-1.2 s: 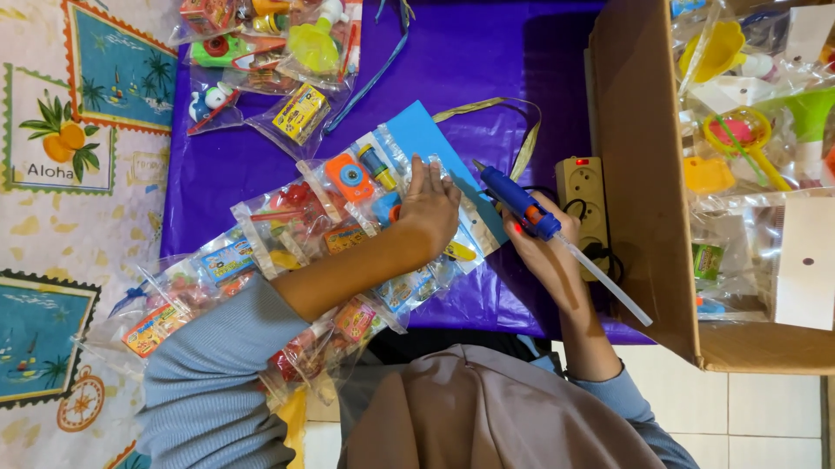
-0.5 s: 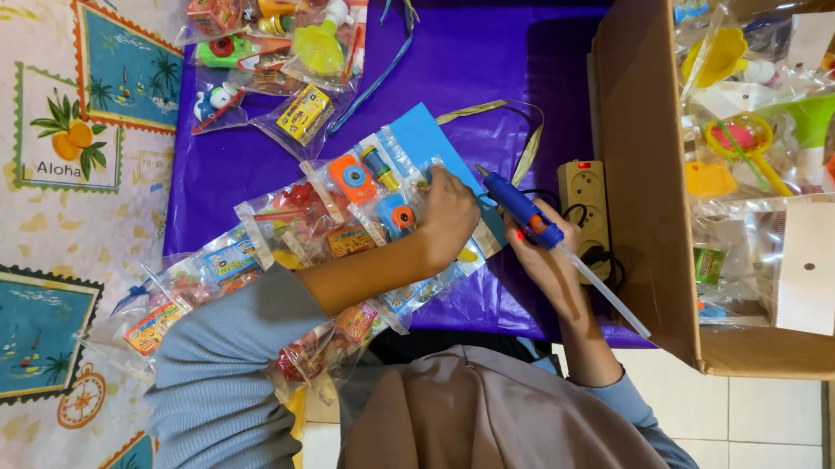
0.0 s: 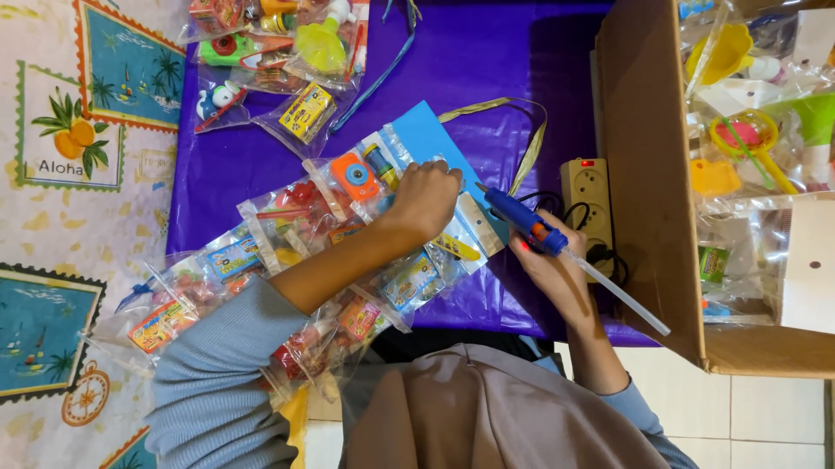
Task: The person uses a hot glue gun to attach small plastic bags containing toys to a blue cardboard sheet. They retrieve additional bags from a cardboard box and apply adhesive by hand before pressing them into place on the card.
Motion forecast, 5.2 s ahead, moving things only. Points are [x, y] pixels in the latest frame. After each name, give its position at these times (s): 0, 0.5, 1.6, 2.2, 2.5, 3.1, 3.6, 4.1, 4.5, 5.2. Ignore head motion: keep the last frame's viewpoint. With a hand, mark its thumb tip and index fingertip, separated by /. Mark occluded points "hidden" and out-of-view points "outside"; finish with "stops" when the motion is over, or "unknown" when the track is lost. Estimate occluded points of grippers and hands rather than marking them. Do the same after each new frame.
blue hot glue gun: [524, 220] [502, 218] [496, 214] [499, 217] [500, 218] [502, 221] [507, 223] [509, 224] [507, 217] [542, 195]
right hand: [513, 233]/[521, 236] [497, 238]/[510, 230] [495, 232]/[507, 225] [498, 234]/[512, 231] [501, 236]/[512, 233] [503, 239]/[513, 237] [504, 239]/[517, 238] [507, 241]/[520, 239] [506, 236]/[522, 242] [529, 207]/[556, 211]

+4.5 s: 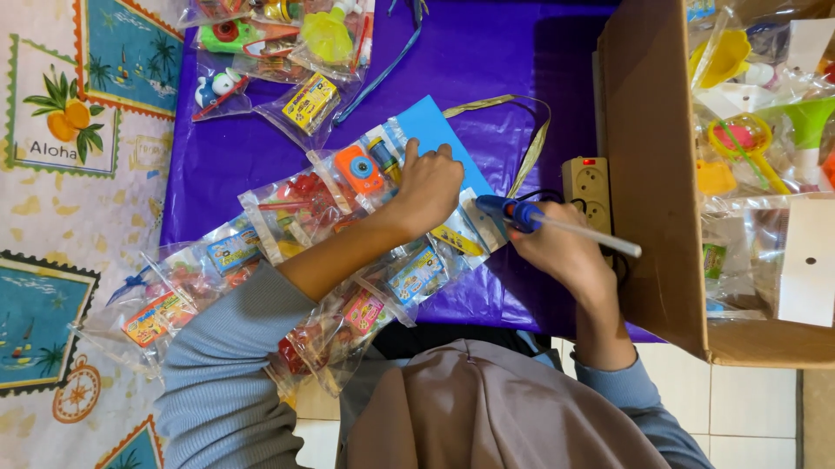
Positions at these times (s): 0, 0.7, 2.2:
blue hot glue gun: [511, 212] [547, 191] [536, 199]
left hand: [444, 182]/[449, 186] [458, 194]/[457, 183] [466, 222]/[460, 199]
right hand: [511, 232]/[526, 237] [535, 203]/[561, 208] [519, 209]/[535, 214]

